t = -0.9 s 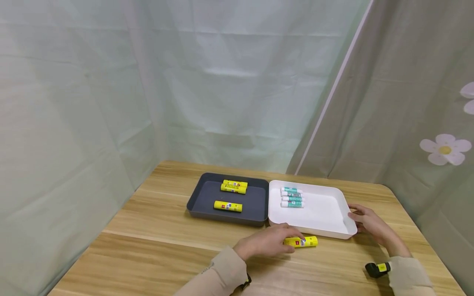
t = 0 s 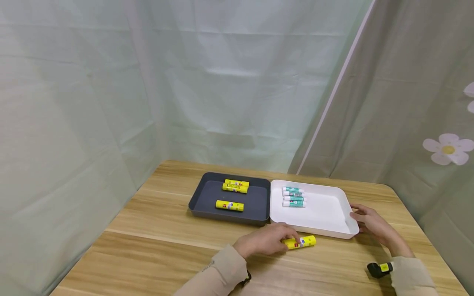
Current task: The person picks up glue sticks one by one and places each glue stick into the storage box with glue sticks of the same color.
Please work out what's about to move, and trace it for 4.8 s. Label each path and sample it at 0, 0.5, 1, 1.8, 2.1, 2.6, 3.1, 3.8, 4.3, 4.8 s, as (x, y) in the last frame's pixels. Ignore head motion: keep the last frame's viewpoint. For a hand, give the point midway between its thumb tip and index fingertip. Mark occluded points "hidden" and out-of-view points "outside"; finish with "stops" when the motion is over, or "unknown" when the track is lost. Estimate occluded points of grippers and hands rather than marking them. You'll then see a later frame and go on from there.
yellow glue stick: (300, 243) (291, 246) (292, 249) (285, 240) (279, 230) (270, 222) (261, 212) (242, 196) (239, 191) (237, 190)
left hand: (286, 247) (276, 246) (279, 250) (274, 240) (268, 231) (260, 223) (252, 214) (233, 196) (229, 191) (226, 190)

